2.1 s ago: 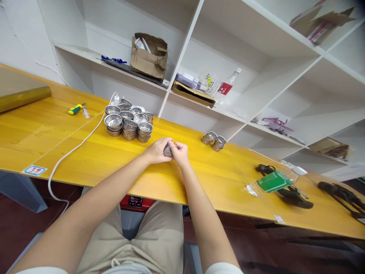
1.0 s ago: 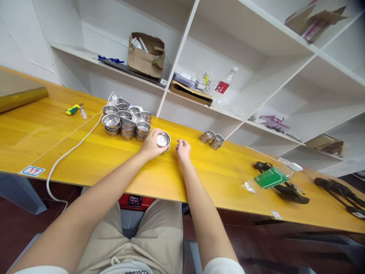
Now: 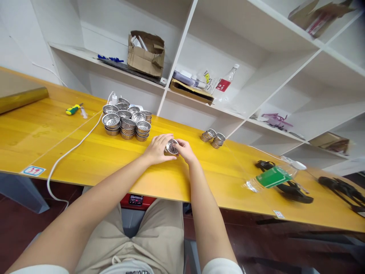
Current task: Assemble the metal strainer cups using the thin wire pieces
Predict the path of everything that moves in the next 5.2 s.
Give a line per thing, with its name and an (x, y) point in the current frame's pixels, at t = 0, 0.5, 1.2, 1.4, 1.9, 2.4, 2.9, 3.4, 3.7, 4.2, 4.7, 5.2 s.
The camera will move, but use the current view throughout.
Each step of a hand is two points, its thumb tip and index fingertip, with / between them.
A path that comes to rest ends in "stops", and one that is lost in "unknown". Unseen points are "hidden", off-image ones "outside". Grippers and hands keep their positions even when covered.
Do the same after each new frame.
perforated metal strainer cup: hidden (163, 143) (162, 141) (163, 141) (166, 139) (164, 141) (166, 143) (161, 138) (159, 136) (161, 139) stops
thin curved wire handle: hidden hidden hidden hidden hidden (170, 140) hidden hidden hidden (184, 149) (189, 146) (183, 151)
left hand: (175, 156)/(174, 138) (166, 151)/(161, 147) (163, 147)/(163, 133) (164, 147)/(164, 134) (163, 144)/(167, 135) (165, 144)/(165, 133) (164, 147)/(170, 137) (162, 144)/(163, 129) (163, 142)/(159, 128) (165, 143)/(160, 131) stops
right hand: (173, 143)/(173, 143) (181, 145)/(182, 147) (163, 146)/(163, 147) (164, 145)/(163, 146) (163, 142)/(162, 142) (168, 138)/(169, 142) (171, 133)/(174, 148) (186, 132)/(184, 145) (192, 139)/(187, 141) (185, 148)/(182, 151) (186, 148)/(184, 150) (185, 153)/(182, 152)

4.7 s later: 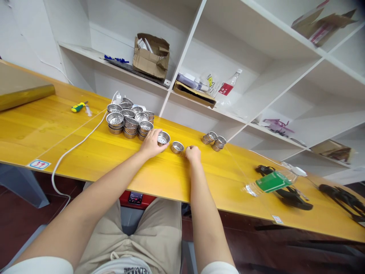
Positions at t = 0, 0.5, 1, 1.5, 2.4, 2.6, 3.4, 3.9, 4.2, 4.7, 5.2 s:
perforated metal strainer cup: (163, 139) (163, 139) (165, 141) (187, 138) (177, 144) stops
thin curved wire handle: (190, 148) (184, 152) stops
left hand: (167, 144)/(163, 131) (167, 144)/(163, 132) (168, 146)/(166, 133) (168, 150)/(167, 137) (163, 150)/(162, 137) (163, 151)/(162, 138) (164, 151)/(163, 138) (164, 151)/(163, 139) (165, 150)/(167, 137) (166, 148)/(170, 137) (165, 147)/(169, 136)
right hand: (187, 149)/(185, 151) (185, 154)/(183, 153) (179, 137)/(178, 141) (189, 140)/(185, 142) (183, 143)/(181, 147) (179, 139)/(187, 138) (172, 144)/(176, 138) (169, 142)/(176, 135) (169, 141)/(172, 139) (165, 143)/(166, 148) (164, 143)/(166, 150)

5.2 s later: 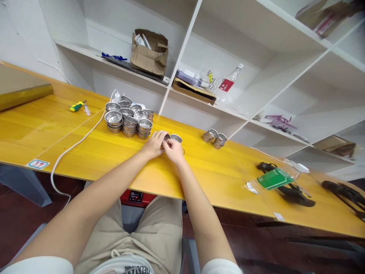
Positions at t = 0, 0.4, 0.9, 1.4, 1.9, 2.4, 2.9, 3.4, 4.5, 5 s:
right hand: (163, 141)/(166, 148) (167, 136)/(168, 145) (169, 133)/(170, 148) (169, 134)/(174, 147) (187, 129)/(182, 142) (195, 140)/(191, 144) (185, 146)/(184, 148) (183, 147)/(183, 148) (170, 143)/(173, 145) (164, 148)/(166, 149)

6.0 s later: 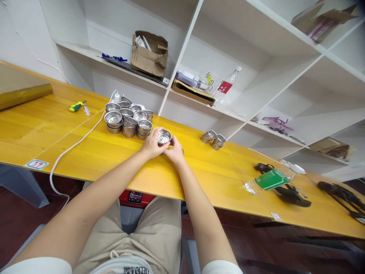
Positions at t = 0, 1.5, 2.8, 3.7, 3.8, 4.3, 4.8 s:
perforated metal strainer cup: (164, 137) (164, 139) (164, 140) (165, 137) (169, 136) (171, 138) (172, 139)
left hand: (167, 143)/(165, 129) (161, 131)/(164, 131) (162, 132)/(163, 133) (160, 127)/(166, 126) (161, 128)/(165, 125) (165, 144)/(171, 132) (166, 145)/(173, 134)
right hand: (162, 147)/(165, 141) (159, 147)/(164, 132) (158, 148)/(163, 133) (169, 137)/(167, 134) (175, 134)/(168, 134) (178, 134)/(168, 135) (177, 135)/(171, 134)

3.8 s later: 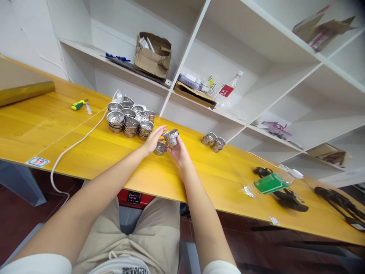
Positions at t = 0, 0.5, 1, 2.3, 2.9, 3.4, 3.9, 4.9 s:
left hand: (163, 129)/(167, 126) (167, 145)/(173, 133) (168, 146)/(175, 136) (165, 154)/(163, 139) (161, 152)/(162, 142) (162, 153)/(163, 142) (163, 154)/(164, 142) (168, 155)/(169, 144)
right hand: (177, 136)/(170, 135) (180, 135)/(170, 136) (179, 136)/(173, 135) (168, 142)/(177, 138) (184, 148)/(186, 149) (185, 154)/(186, 154) (187, 149)/(186, 149) (173, 142)/(171, 140)

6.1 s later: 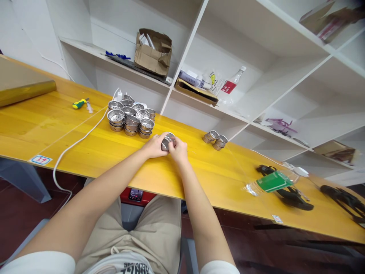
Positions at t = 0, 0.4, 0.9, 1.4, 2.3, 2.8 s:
left hand: (167, 152)/(169, 134) (166, 151)/(169, 138) (167, 154)/(171, 142) (168, 153)/(170, 141) stops

